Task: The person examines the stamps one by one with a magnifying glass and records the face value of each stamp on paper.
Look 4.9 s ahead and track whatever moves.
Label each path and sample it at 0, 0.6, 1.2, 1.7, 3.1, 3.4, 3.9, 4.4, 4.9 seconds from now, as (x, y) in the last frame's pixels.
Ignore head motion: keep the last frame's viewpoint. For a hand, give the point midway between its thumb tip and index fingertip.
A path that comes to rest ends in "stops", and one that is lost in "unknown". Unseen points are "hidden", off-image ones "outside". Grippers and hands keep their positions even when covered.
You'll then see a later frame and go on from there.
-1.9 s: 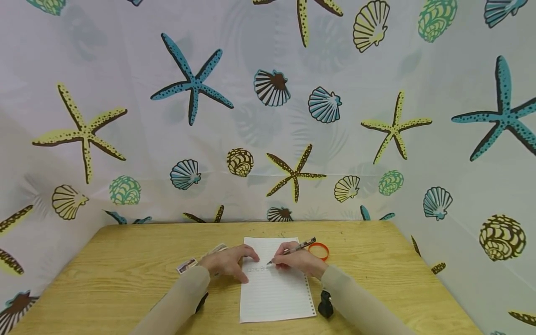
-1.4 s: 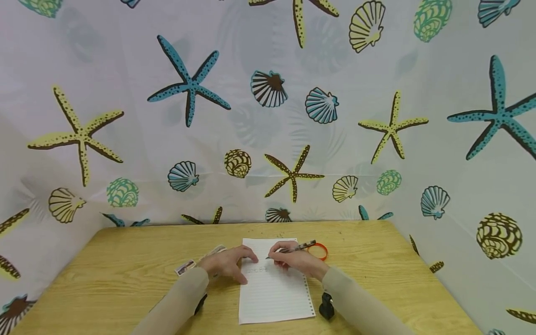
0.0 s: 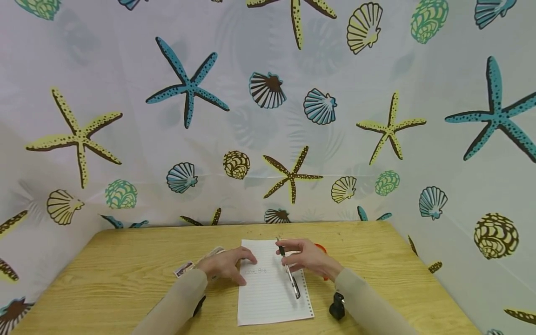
black and clear pen: (289, 269) (302, 268) (315, 266) (325, 265) (344, 267) stops
right hand: (265, 243) (276, 243) (289, 242) (298, 240) (314, 246) (314, 245) (314, 247) (315, 242) (305, 248)

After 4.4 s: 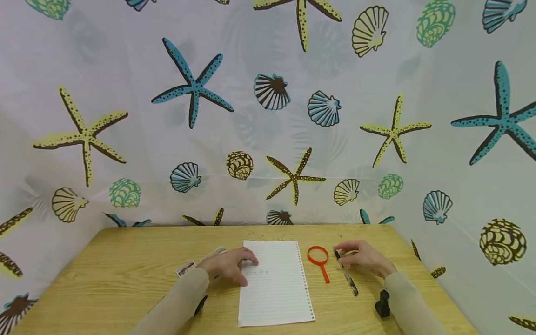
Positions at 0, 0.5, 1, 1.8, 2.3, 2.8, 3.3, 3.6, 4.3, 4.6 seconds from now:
orange magnifying glass: (320, 262) (320, 262) (320, 262) (320, 261) (318, 261) (317, 259) (317, 255) (312, 253) (293, 253) (280, 257)
left hand: (241, 263) (235, 248) (217, 243) (202, 245) (201, 245) (201, 245) (201, 246) (201, 249) stops
right hand: (317, 245) (307, 250) (301, 253) (301, 259) (300, 261) (301, 259) (300, 257) (295, 254) (279, 257) (270, 260)

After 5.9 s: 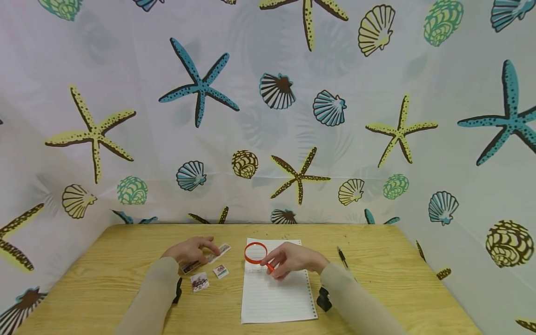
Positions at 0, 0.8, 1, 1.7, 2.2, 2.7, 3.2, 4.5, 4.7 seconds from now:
orange magnifying glass: (260, 258) (242, 261) (236, 262) (225, 264) (218, 267) (219, 265) (220, 266) (271, 253) (276, 252)
left hand: (204, 250) (205, 249) (205, 249) (204, 249) (202, 247) (202, 247) (203, 248) (214, 233) (218, 230)
right hand: (254, 260) (238, 262) (233, 263) (224, 265) (219, 267) (220, 267) (221, 267) (260, 257) (264, 256)

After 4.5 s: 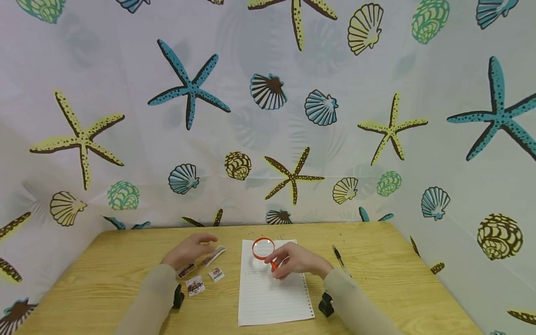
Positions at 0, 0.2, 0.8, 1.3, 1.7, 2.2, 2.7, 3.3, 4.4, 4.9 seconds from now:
orange magnifying glass: (266, 255) (272, 254) (289, 254) (304, 256) (313, 259) (317, 259) stops
left hand: (208, 236) (212, 233) (225, 238) (237, 244) (244, 253) (247, 259) (245, 263) stops
right hand: (256, 259) (260, 258) (274, 258) (286, 258) (293, 258) (298, 259) (299, 260) (300, 262) (316, 252) (316, 257)

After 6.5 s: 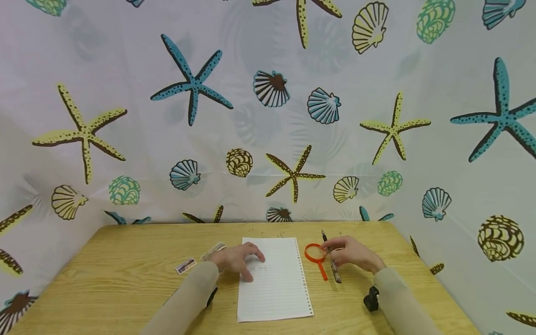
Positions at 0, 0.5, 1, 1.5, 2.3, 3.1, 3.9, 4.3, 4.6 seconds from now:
black and clear pen: (331, 258) (320, 259) (309, 261) (306, 258) (300, 247) (294, 250) stops
right hand: (305, 242) (294, 244) (286, 245) (278, 250) (265, 244) (264, 251) stops

